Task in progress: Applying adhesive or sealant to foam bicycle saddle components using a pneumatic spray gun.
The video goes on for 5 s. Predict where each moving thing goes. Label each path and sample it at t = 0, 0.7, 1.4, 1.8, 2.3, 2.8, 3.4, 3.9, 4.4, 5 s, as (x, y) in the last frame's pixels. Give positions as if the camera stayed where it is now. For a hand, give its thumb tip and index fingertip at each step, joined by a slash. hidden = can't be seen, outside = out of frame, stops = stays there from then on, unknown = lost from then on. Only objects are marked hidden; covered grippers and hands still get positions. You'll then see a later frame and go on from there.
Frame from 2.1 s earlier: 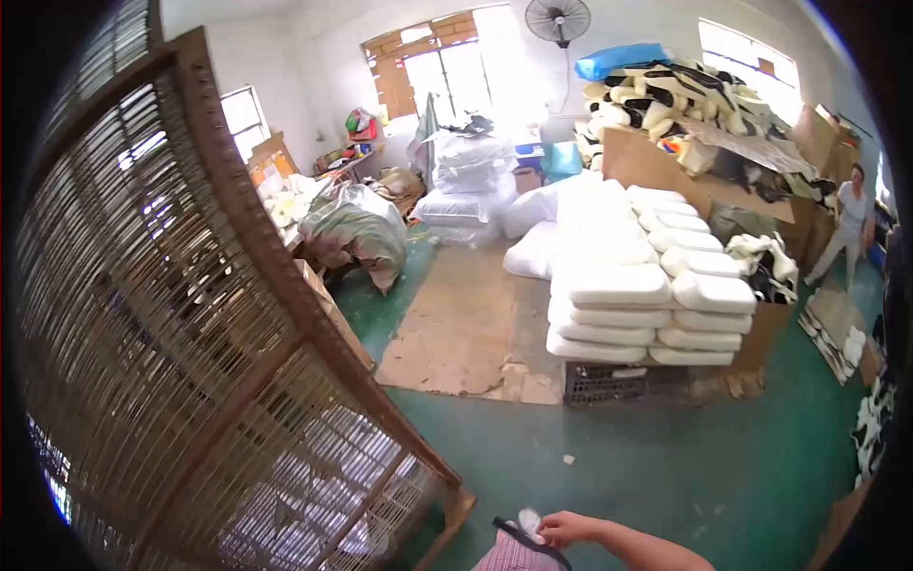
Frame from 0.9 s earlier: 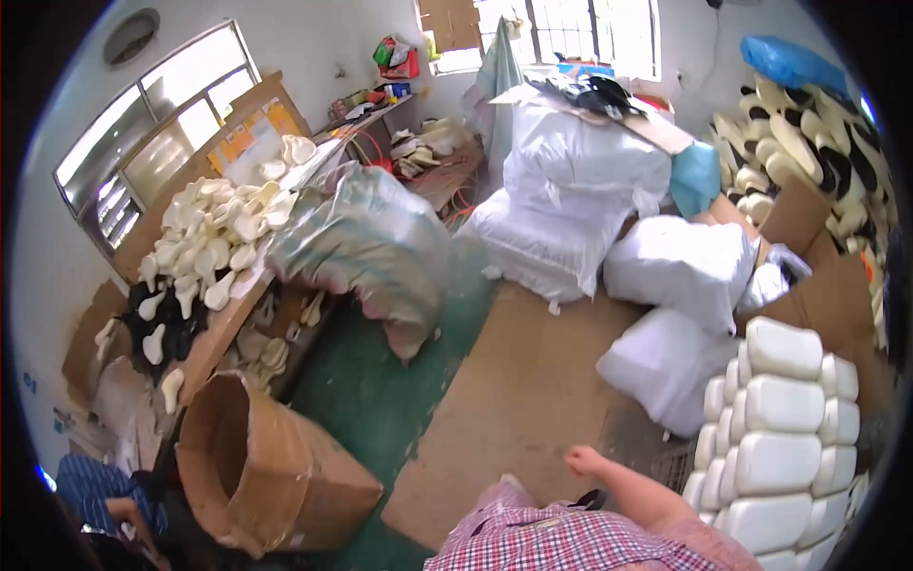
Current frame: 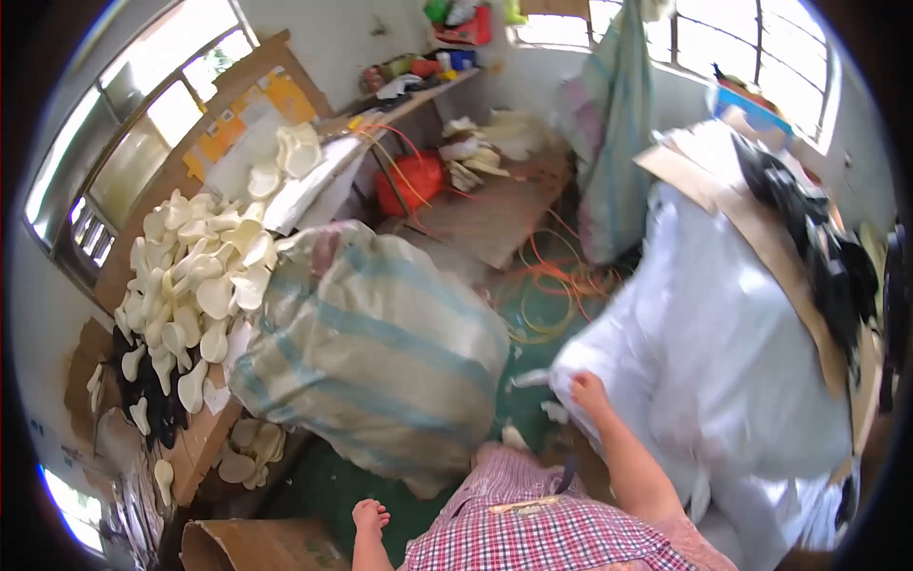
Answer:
green striped woven sack: (374, 350) (361, 330) (357, 350) (350, 350) (355, 345) (378, 361) (387, 367) (386, 363) (387, 357) (377, 381)
left hand: (379, 504)/(376, 501) (340, 314)/(323, 312) (355, 328)/(344, 328) (386, 306)/(379, 307) (344, 302)/(347, 308) (392, 256)/(405, 265) (395, 275)/(414, 295) (396, 267)/(416, 281) (391, 255)/(408, 261) (374, 301)/(402, 303)
right hand: (567, 390)/(565, 389) (565, 259)/(566, 263) (388, 192)/(383, 193) (340, 264)/(337, 269) (345, 215)/(346, 217) (351, 320)/(353, 324) (273, 273)/(268, 283) (281, 269)/(284, 276) (265, 297)/(261, 304) (378, 347)/(385, 363)

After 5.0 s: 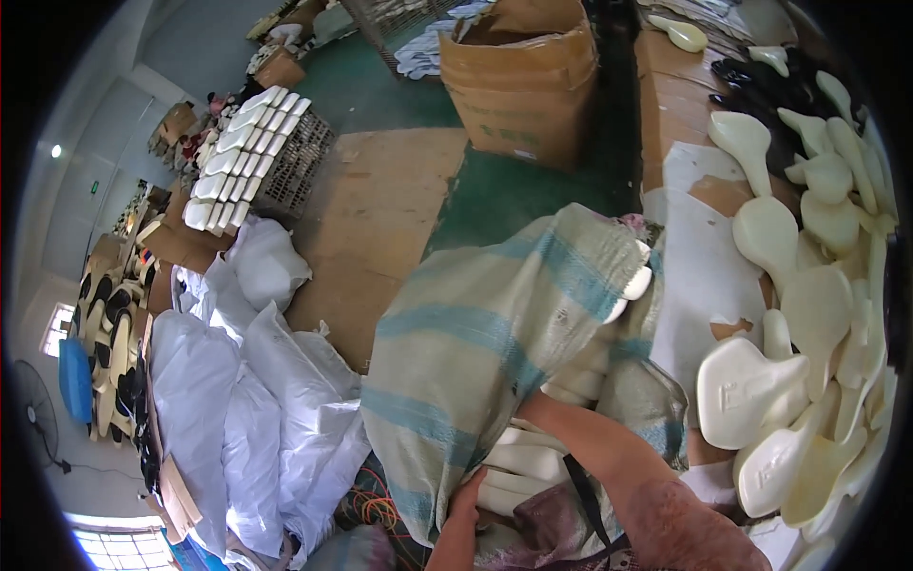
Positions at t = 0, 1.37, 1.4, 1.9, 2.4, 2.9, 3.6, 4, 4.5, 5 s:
green striped woven sack: (506, 364) (465, 331) (465, 331) (465, 331) hidden hidden hidden hidden hidden hidden
bunch of white foam saddles: hidden (473, 405) (467, 415) (421, 456) outside hidden hidden hidden hidden hidden
left hand: (485, 468)/(465, 470) (417, 507)/(397, 477) (414, 506)/(396, 474) (385, 471)/(368, 442) outside unknown
right hand: (478, 405)/(466, 387) (502, 442)/(506, 420) (503, 439)/(510, 420) (463, 429)/(462, 403) outside unknown

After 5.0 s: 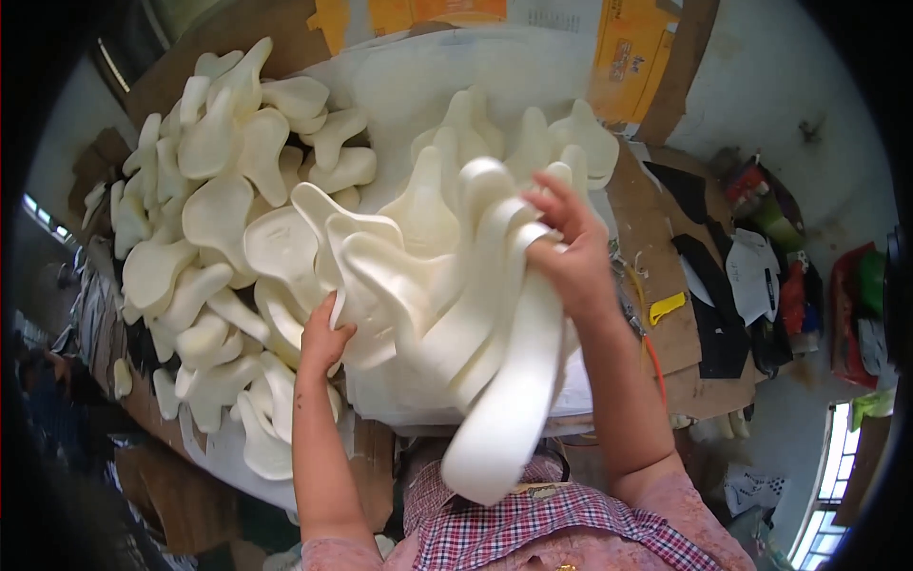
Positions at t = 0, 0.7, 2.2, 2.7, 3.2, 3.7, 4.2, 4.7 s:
metal pneumatic spray gun: (628, 297) (628, 297) (586, 480) (623, 468) (664, 464) (691, 461) (645, 471) (654, 452)
bunch of white foam saddles: (449, 307) (433, 275) hidden hidden hidden hidden hidden hidden
cream foam saddle: hidden hidden (321, 295) (107, 132) (95, 238) hidden hidden hidden
cream foam saddle: hidden hidden (456, 243) (435, 251) (446, 247) (375, 192) (193, 178) hidden
cream foam saddle: hidden hidden (435, 180) (435, 180) (435, 180) (439, 222) (443, 256) (421, 217)
left hand: (352, 328)/(339, 293) (359, 358)/(359, 347) (357, 301)/(345, 275) (409, 275)/(404, 269) (417, 275)/(403, 252) (350, 233)/(343, 215) (417, 261)/(407, 255) (378, 235)/(370, 244)
right hand: (529, 242)/(533, 177) (392, 216)/(410, 161) (605, 465)/(619, 387) (616, 475)/(635, 401) (646, 471)/(663, 402) (662, 461)/(685, 385) (635, 486)/(646, 423) (641, 466)/(664, 386)

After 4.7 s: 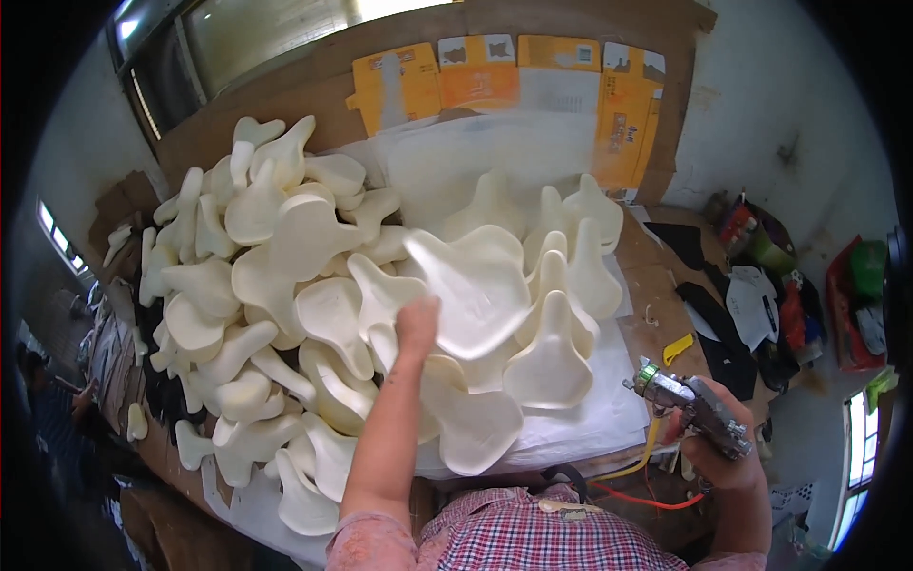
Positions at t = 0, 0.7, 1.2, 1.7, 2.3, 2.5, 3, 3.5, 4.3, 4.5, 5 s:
metal pneumatic spray gun: (690, 403) (659, 451) (634, 459) (623, 446) (600, 429) (585, 441) (561, 382) (585, 395) (686, 365) (685, 343) (658, 325)
cream foam saddle: (478, 428) (458, 387) (300, 403) hidden hidden hidden hidden hidden hidden hidden hidden
cream foam saddle: hidden hidden (425, 389) (441, 399) (123, 291) hidden hidden hidden hidden hidden hidden
cream foam saddle: hidden hidden hidden hidden (430, 387) (433, 372) (340, 366) hidden hidden hidden hidden
cream foam saddle: (385, 295) (385, 295) (385, 295) (385, 295) (385, 295) (385, 295) (385, 295) (408, 322) (201, 177) hidden hidden
cream foam saddle: (481, 261) (481, 261) (481, 261) (481, 261) (481, 261) (481, 261) (481, 261) (481, 261) (481, 261) (482, 264) (184, 209)
left hand: (435, 300)/(426, 308) (439, 409)/(424, 389) (299, 434)/(292, 424) (417, 414)/(404, 402) (407, 374)/(390, 368) (406, 385)/(389, 365) (319, 379)/(316, 365) (392, 330)/(392, 318) (414, 279)/(408, 280) (469, 302)/(453, 285) (341, 255)/(334, 247)
right hand: (682, 447)/(688, 382) (663, 481)/(649, 440) (637, 487)/(623, 443) (623, 478)/(616, 430) (603, 466)/(601, 413) (594, 475)/(587, 428) (568, 430)/(567, 368) (599, 451)/(601, 373) (681, 409)/(682, 356) (681, 384)/(675, 337) (652, 372)/(659, 321)

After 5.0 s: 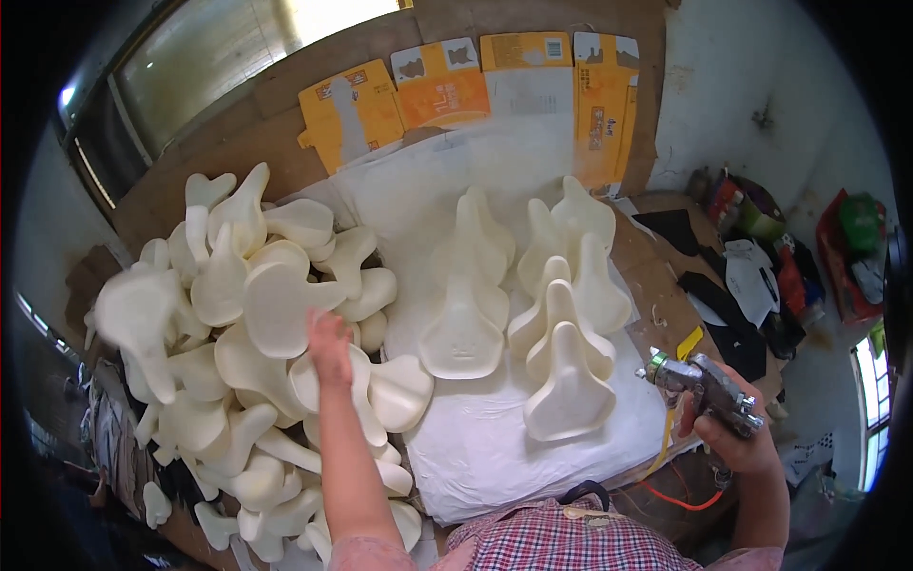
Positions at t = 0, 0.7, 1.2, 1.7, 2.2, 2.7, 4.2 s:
metal pneumatic spray gun: (705, 390) (640, 439) (654, 429) (646, 338) (635, 289) (658, 320) (727, 523)
cream foam saddle: (462, 335) (364, 245) hidden hidden hidden hidden hidden
cream foam saddle: (478, 293) (478, 293) (462, 292) (156, 230) hidden hidden hidden
cream foam saddle: hidden hidden (458, 238) (458, 238) (416, 215) hidden hidden
left hand: (322, 322)/(313, 311) (351, 281)/(349, 273) (449, 320)/(440, 309) (367, 249)/(353, 241) (403, 248)/(395, 245) (464, 260)/(456, 250) (478, 445)/(468, 410)
right hand: (696, 429)/(695, 367) (628, 475)/(633, 423) (631, 477)/(643, 418) (635, 369)/(652, 322) (615, 319)/(637, 284) (644, 351)/(660, 315) (713, 552)/(727, 508)

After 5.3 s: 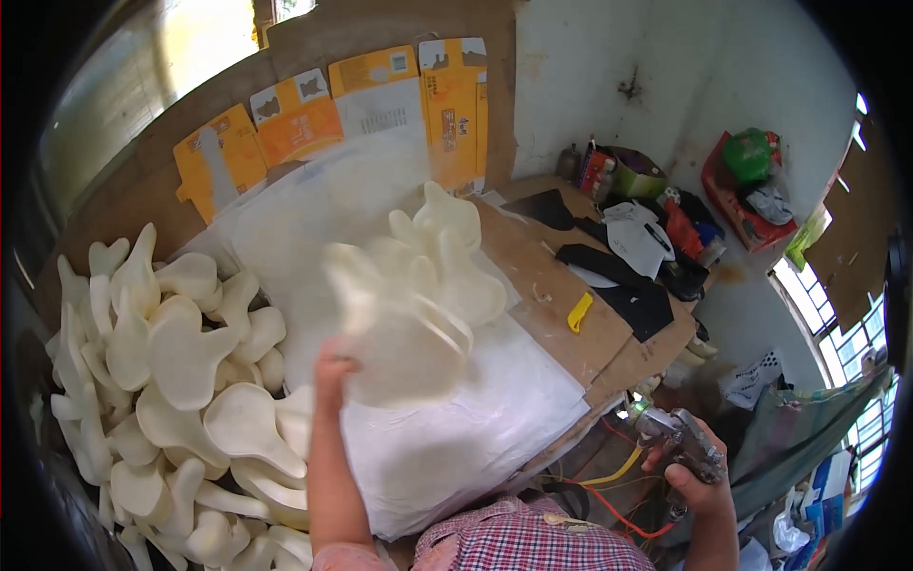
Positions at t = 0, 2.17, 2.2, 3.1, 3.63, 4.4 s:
metal pneumatic spray gun: (680, 440) (616, 367) (618, 367) (589, 297) (612, 229) (577, 281)
cream foam saddle: hidden (106, 192) (94, 211) hidden hidden hidden
cream foam saddle: (471, 285) (471, 285) (471, 285) (351, 295) hidden hidden
left hand: (352, 366)/(357, 344) (246, 281)/(232, 270) (263, 282)/(246, 270) (316, 344)/(318, 346) (387, 295)/(370, 297) (417, 240)/(416, 242)
right hand: (669, 469)/(670, 418) (615, 393)/(607, 353) (615, 392)/(609, 352) (587, 317)/(577, 286) (612, 245)/(607, 224) (572, 292)/(569, 285)

